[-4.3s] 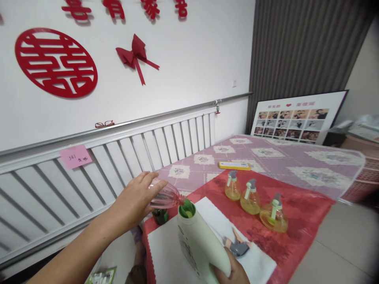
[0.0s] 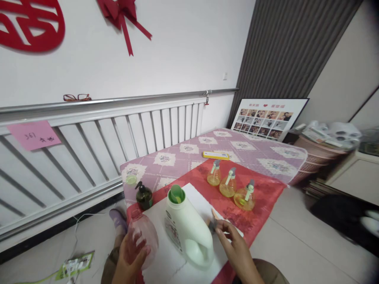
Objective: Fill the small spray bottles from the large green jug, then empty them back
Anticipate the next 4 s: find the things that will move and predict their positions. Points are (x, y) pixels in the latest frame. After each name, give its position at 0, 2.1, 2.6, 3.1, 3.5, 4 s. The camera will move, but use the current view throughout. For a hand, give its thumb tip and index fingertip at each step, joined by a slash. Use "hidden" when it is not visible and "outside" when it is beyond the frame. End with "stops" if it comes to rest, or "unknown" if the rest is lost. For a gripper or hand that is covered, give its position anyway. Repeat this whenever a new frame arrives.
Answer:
clear pink bottle: (142, 237) (125, 247) (127, 257) (126, 274) (128, 277) (132, 278)
grey and peach spray head: (214, 225) hidden hidden hidden (150, 267) (147, 263)
left hand: (143, 244)/(131, 227) (121, 266)/(119, 234) (116, 276)/(121, 242) outside/(119, 255) outside/(119, 257) outside/(120, 263)

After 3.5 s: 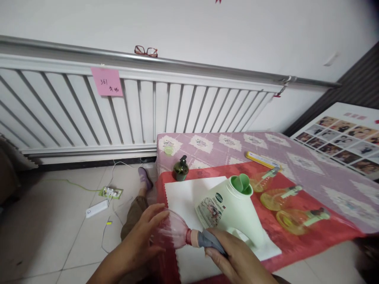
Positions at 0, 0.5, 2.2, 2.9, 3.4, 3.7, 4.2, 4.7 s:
clear pink bottle: (172, 230) (175, 233) (183, 243) (184, 235) (188, 241) (187, 241) (186, 239) (187, 231)
grey and peach spray head: (209, 241) (208, 236) (221, 243) (216, 233) (213, 224) (212, 220) (215, 217) (206, 220)
left hand: (157, 244)/(169, 213) (167, 248)/(169, 218) (181, 273)/(176, 223) (180, 250)/(175, 221) (190, 261)/(178, 224) (191, 264)/(178, 222) (187, 260)/(175, 221) (187, 244)/(179, 216)
right hand: (206, 246)/(202, 242) (204, 240)/(199, 223) (205, 217)/(198, 225) (207, 217)/(202, 221) unknown

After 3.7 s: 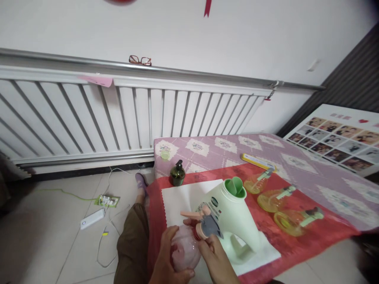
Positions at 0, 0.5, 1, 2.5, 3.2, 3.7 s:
clear pink bottle: (185, 248) (184, 247) (184, 238) (186, 253) (188, 251) (186, 249)
grey and peach spray head: (208, 225) (210, 222) (202, 226) (222, 232) (220, 225) (216, 220)
left hand: (189, 274)/(175, 229) (185, 269)/(172, 228) (185, 252)/(176, 222) (179, 282)/(178, 231) (185, 280)/(175, 231) (186, 278)/(175, 228)
right hand: (195, 234)/(190, 226) (199, 231)/(193, 221) (193, 235)/(190, 228) (215, 245)/(206, 230) (211, 240)/(206, 226) (205, 232)/(202, 223)

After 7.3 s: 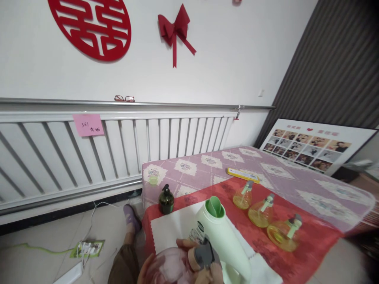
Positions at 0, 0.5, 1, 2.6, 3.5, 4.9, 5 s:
clear pink bottle: hidden hidden (195, 192) (181, 194) stops
grey and peach spray head: hidden hidden (211, 176) (182, 181) stops
clear yellow bottle: (282, 235) (282, 235) (282, 235) (282, 235) (294, 243) (183, 278) (183, 280)
grey and green spray head: (295, 223) (295, 223) (295, 223) (295, 223) (333, 242) (184, 263) (184, 262)

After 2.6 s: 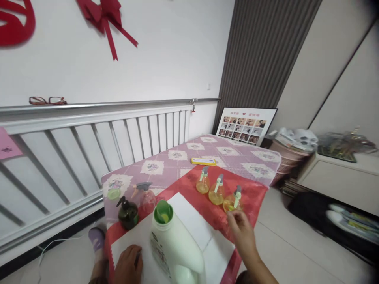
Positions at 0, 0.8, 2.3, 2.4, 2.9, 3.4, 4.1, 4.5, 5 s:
clear yellow bottle: (232, 206) (236, 211) outside outside outside outside (152, 283) (153, 282) (155, 281)
grey and green spray head: (237, 194) (255, 200) (144, 278) (144, 277) (149, 281) (148, 280) (157, 257) (165, 231) (108, 249)
left hand: (138, 255)/(141, 249) (137, 254)/(141, 249) outside/(144, 269) outside/(141, 270) outside/(138, 270) outside/(138, 271) outside/(139, 269) stops
right hand: (229, 212)/(230, 217) (242, 203)/(241, 196) outside/(147, 273) outside/(146, 274) outside/(146, 268) outside/(141, 273) (140, 276)/(144, 262) (142, 250)/(146, 236) (111, 248)/(109, 240)

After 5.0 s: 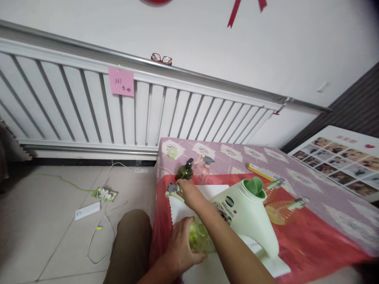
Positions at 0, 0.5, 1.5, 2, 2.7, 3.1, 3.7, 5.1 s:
large pale green jug: (246, 216) (246, 216) (246, 231) (273, 231) (271, 232) (264, 242) (270, 239) (268, 238)
clear yellow bottle: (200, 237) (200, 237) (195, 236) (195, 235) (194, 237) (192, 234) (215, 191) (250, 176)
left hand: (202, 257)/(194, 219) (202, 258)/(194, 220) (197, 254)/(189, 219) (198, 254)/(190, 218) (194, 253)/(187, 217) (192, 249)/(187, 216) (220, 204)/(208, 169) (248, 183)/(262, 162)
right hand: (177, 192)/(175, 185) (178, 192)/(179, 186) (255, 243)/(257, 234) (280, 236)/(280, 229) (276, 236)/(275, 232) (258, 242)/(257, 237) (254, 246)/(249, 239) (252, 245)/(245, 238)

